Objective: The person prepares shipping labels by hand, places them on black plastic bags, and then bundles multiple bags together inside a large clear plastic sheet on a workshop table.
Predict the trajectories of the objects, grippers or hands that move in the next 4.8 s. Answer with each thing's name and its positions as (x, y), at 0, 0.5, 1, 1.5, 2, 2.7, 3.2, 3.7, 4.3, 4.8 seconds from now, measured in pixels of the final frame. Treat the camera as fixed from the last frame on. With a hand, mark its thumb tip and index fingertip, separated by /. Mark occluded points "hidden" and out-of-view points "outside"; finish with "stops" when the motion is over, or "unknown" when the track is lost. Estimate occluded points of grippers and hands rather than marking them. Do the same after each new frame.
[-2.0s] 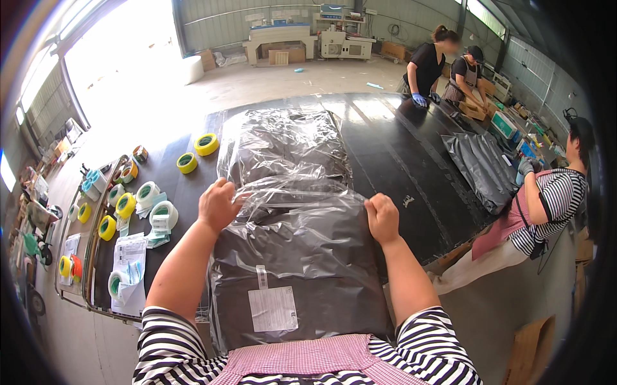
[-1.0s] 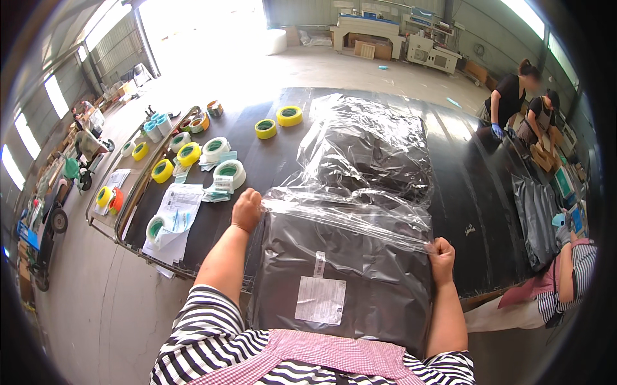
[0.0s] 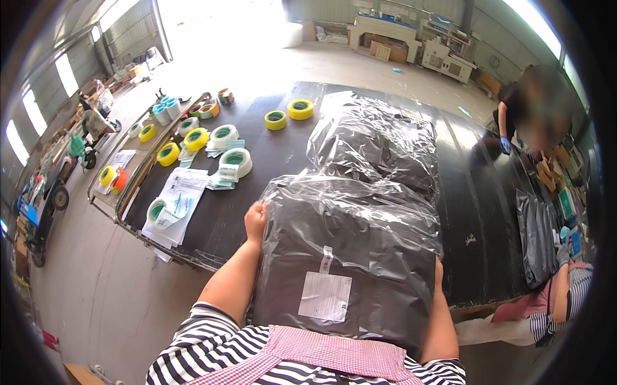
large clear plastic bag: (366, 168) (355, 172) (356, 170) (357, 177) (366, 175) (369, 180) (365, 197) (367, 180) (370, 172) (367, 164)
stack of black plastic bags with white label: (347, 269) (347, 269) (347, 269) (342, 270) (358, 266) (362, 261) (362, 261) (363, 235) (365, 231) (365, 220)
left hand: (261, 205)/(259, 206) (252, 206)/(247, 210) (263, 216)/(270, 212) (271, 257)/(279, 258) (287, 255)/(292, 253) (263, 254)/(263, 250) (268, 285)/(268, 277) (280, 253)/(276, 250) (285, 243)/(297, 241) (290, 255)/(289, 255)

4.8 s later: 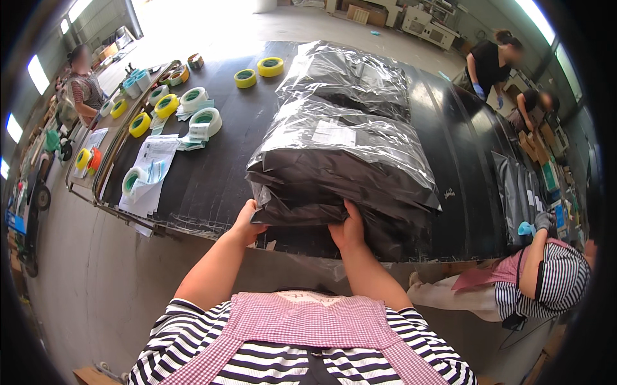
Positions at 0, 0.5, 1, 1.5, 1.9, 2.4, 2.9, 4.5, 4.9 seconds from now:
large clear plastic bag: (342, 116) (342, 116) (342, 116) (373, 125) (369, 128) (364, 128) (349, 130) (353, 145) (357, 155)
stack of black plastic bags with white label: (342, 168) (345, 168) (355, 163) (366, 169) (355, 165) (353, 160) (345, 165) (340, 157) (340, 157)
left hand: (268, 208)/(266, 208) (288, 216)/(293, 207) (283, 242)/(288, 234) (363, 212)/(390, 177) (393, 217)/(402, 217) (399, 230)/(406, 230) (312, 256)/(324, 245) (245, 220)/(240, 207) (224, 272)/(227, 262)
right hand: (347, 200)/(338, 189) (343, 206)/(341, 193) (353, 183)/(350, 174) (382, 215)/(365, 205) (362, 206)/(353, 198) (379, 185)/(364, 178) (368, 202)/(355, 191) (401, 253)/(432, 239) (434, 263)/(443, 250)

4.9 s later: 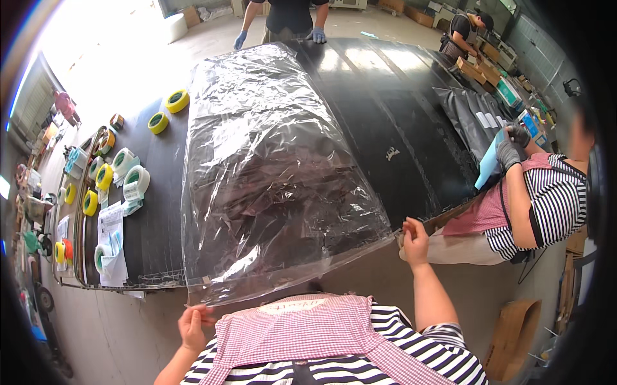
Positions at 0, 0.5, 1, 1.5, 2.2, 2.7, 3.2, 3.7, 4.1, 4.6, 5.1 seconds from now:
large clear plastic bag: (270, 159) (262, 150) (254, 136) (251, 150) (263, 147) (254, 149) (256, 153) (222, 170) (243, 155) (225, 195) (259, 173)
left hand: (198, 311)/(199, 300) (203, 253)/(213, 242) (173, 250)/(178, 246) (203, 263)/(194, 236) (188, 234)/(187, 223) (174, 224)/(174, 222) (196, 258)/(201, 249) (152, 261)/(151, 244) (227, 232)/(217, 206) (182, 218)/(175, 223) (271, 224)/(271, 206)
right hand: (403, 233)/(409, 217) (372, 211)/(354, 204) (385, 182)/(372, 188) (394, 188)/(380, 182) (396, 184)/(384, 177) (400, 186)/(388, 182) (381, 199)/(379, 191) (363, 238)/(339, 234) (297, 252)/(282, 242) (262, 207)/(233, 170) (253, 131)/(253, 124)

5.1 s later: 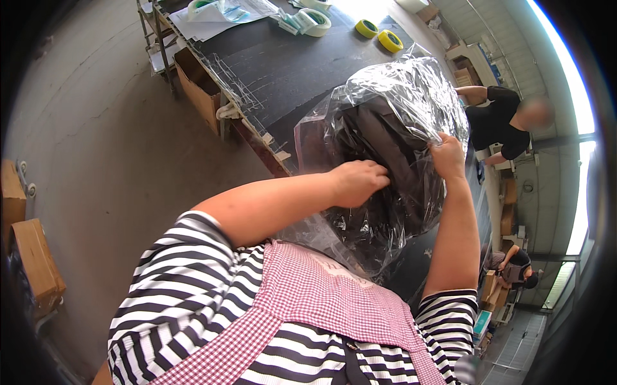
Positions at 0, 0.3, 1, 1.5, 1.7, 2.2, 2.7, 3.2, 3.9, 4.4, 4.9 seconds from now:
large clear plastic bag: (390, 154) (393, 152) (409, 144) (409, 144) (409, 144) (409, 144) (409, 144) (408, 137) (420, 151) (422, 165) (444, 168)
stack of black plastic bags with white label: (390, 159) (389, 156) (396, 158) (392, 158) (396, 159) (399, 147) (396, 150) (399, 177) stops
left hand: (369, 189)/(384, 182) (367, 151)/(377, 145) (413, 121)/(415, 119) (360, 138)/(363, 138) (382, 130)/(383, 130) (388, 137)/(387, 132) (370, 152)/(377, 146) (282, 166)/(298, 141) (283, 97)/(325, 86) (294, 138)/(295, 137) (309, 119)/(309, 127)
right hand: (432, 141)/(434, 138) (437, 140)/(436, 143) (383, 172)/(384, 166) (414, 155)/(414, 151) (416, 156)/(417, 151) (365, 154)/(377, 139) (349, 164)/(357, 147) (356, 259)/(365, 243) (388, 275)/(418, 267) (383, 271)/(381, 260) (415, 275)/(406, 270)

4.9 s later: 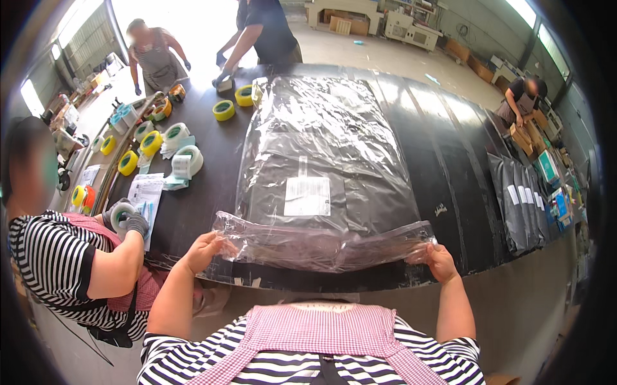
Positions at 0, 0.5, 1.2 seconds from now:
left hand: (222, 239)/(229, 241) (221, 269)/(224, 254) (229, 224)/(237, 231)
right hand: (427, 245)/(415, 249) (444, 227)/(444, 226) (417, 211)/(415, 217)

